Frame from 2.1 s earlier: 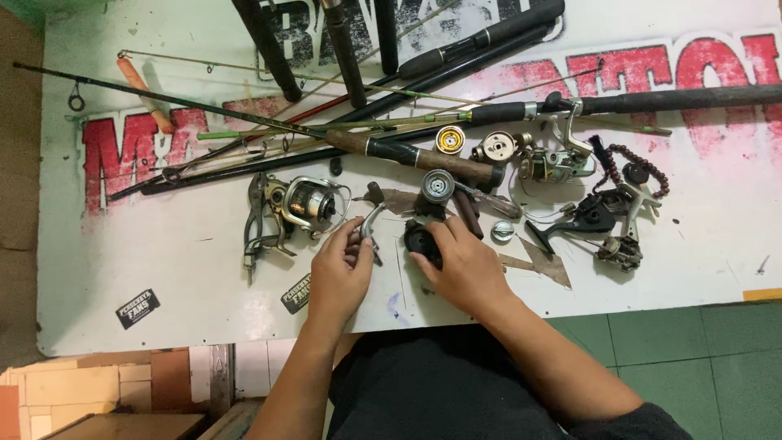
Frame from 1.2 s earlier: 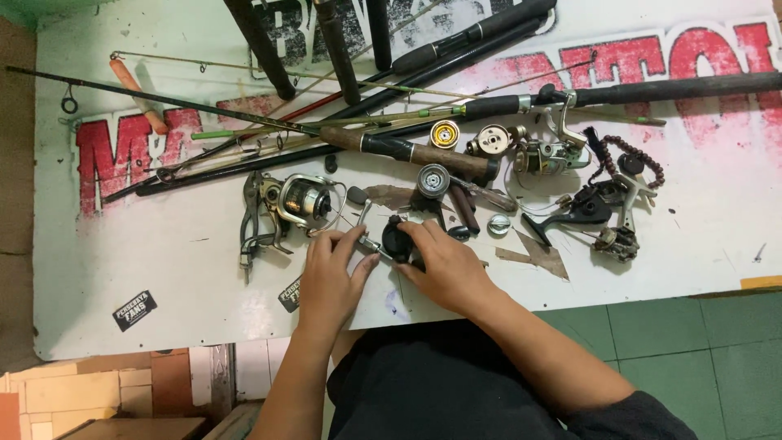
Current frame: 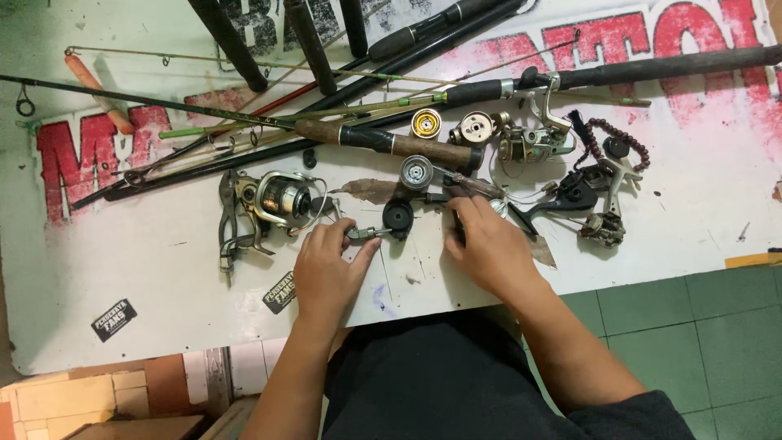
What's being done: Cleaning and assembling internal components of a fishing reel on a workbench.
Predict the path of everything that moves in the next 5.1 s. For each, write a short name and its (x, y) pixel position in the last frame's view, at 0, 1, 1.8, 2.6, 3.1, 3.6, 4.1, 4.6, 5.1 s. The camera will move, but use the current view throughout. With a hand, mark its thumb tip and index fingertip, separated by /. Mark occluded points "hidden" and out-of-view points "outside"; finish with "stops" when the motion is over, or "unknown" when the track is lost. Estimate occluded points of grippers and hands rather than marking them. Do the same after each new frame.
small reel body with crank handle: (359, 232) (363, 220) (352, 225) (370, 237) (381, 240) (381, 244) (378, 239) (378, 239) (373, 244)
gray-brown cleaning rag: (457, 229) (452, 260) (434, 238) (393, 260) (404, 256) (407, 262) (405, 261) (402, 262) (395, 247)
left hand: (377, 242)/(352, 223) (368, 227)/(354, 207) (367, 241)/(371, 228) (382, 257)/(393, 230) (394, 261)/(398, 231) (394, 266)/(395, 235) (394, 268)/(394, 237) (385, 258)/(387, 225) (386, 254)/(388, 223)
right hand: (451, 231)/(454, 206) (438, 226)/(429, 216) (437, 220)/(434, 200) (387, 257)/(379, 243) (397, 257)/(390, 244) (397, 257)/(391, 243) (393, 254)/(389, 247) (388, 269)/(382, 256) (393, 265)/(387, 253)

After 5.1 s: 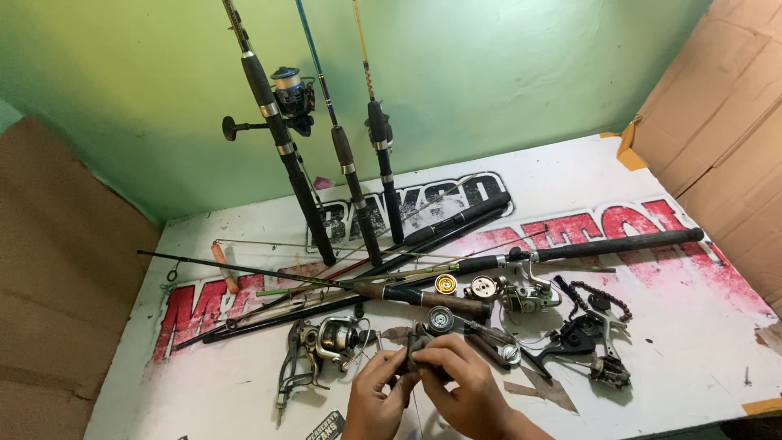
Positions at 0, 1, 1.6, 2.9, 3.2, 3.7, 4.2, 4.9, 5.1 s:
gray-brown cleaning rag: (423, 352) (420, 346) (420, 339) (419, 341) (418, 339) (425, 365) (425, 371) stops
left hand: (417, 377)/(418, 350) (415, 377)/(414, 351) (411, 371)/(409, 351) (408, 370)/(401, 347) (408, 370)/(401, 346) (415, 375)/(410, 347) (407, 370)/(407, 347) (415, 375)/(419, 352) (412, 375)/(417, 348)

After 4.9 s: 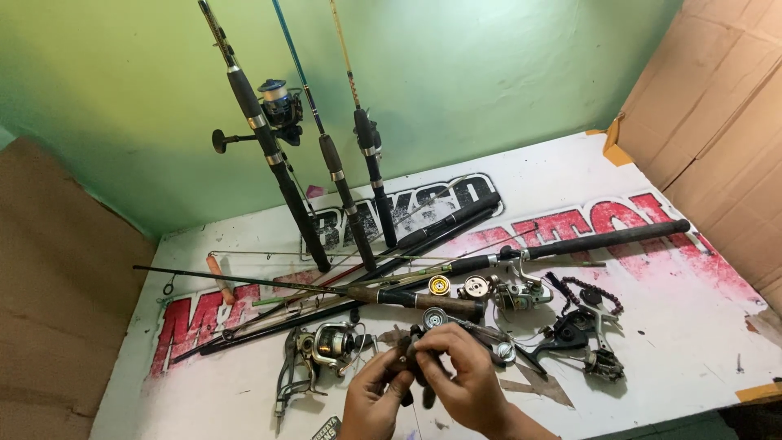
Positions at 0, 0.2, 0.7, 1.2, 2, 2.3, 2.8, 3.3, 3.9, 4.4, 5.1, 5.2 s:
right hand: (421, 360)/(418, 353) (420, 368)/(416, 360) (416, 366)/(413, 357) (418, 365)/(414, 356) (417, 373)/(413, 365) (414, 370)/(412, 361) (411, 372)/(408, 361) (410, 367)/(407, 358) (411, 367)/(408, 358) (414, 368)/(412, 361) (412, 367)/(410, 358) (409, 374)/(408, 364)

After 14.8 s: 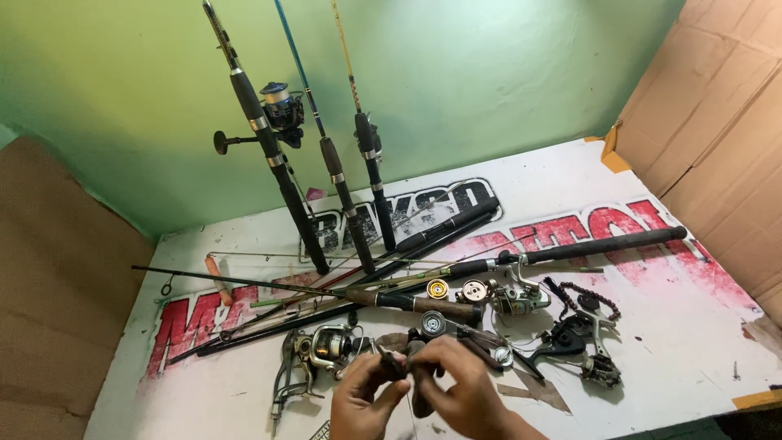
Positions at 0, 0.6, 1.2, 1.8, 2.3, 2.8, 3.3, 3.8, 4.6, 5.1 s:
small reel body with crank handle: (391, 365) (389, 367) (390, 372) (378, 371) (368, 366) (367, 364) (375, 364) (381, 353) (385, 365) (387, 360)
gray-brown cleaning rag: (420, 376) (421, 381) (431, 380) (426, 382) (421, 380) (413, 360) (419, 378) (411, 376) (419, 385) (419, 382)
left hand: (410, 388)/(404, 363) (408, 387)/(401, 363) (406, 391)/(404, 372) (402, 380)/(392, 371) (389, 368)/(383, 359) (392, 366)/(388, 361) (401, 374)/(393, 353) (395, 372)/(393, 347) (400, 382)/(401, 358) (399, 377)/(401, 354)
right hand: (419, 377)/(413, 368) (416, 373)/(413, 365) (434, 360)/(425, 354) (413, 383)/(420, 371) (411, 386)/(408, 374) (416, 383)/(410, 372) (418, 368)/(408, 361) (403, 402)/(402, 391) (408, 387)/(405, 376) (410, 383)/(405, 375)

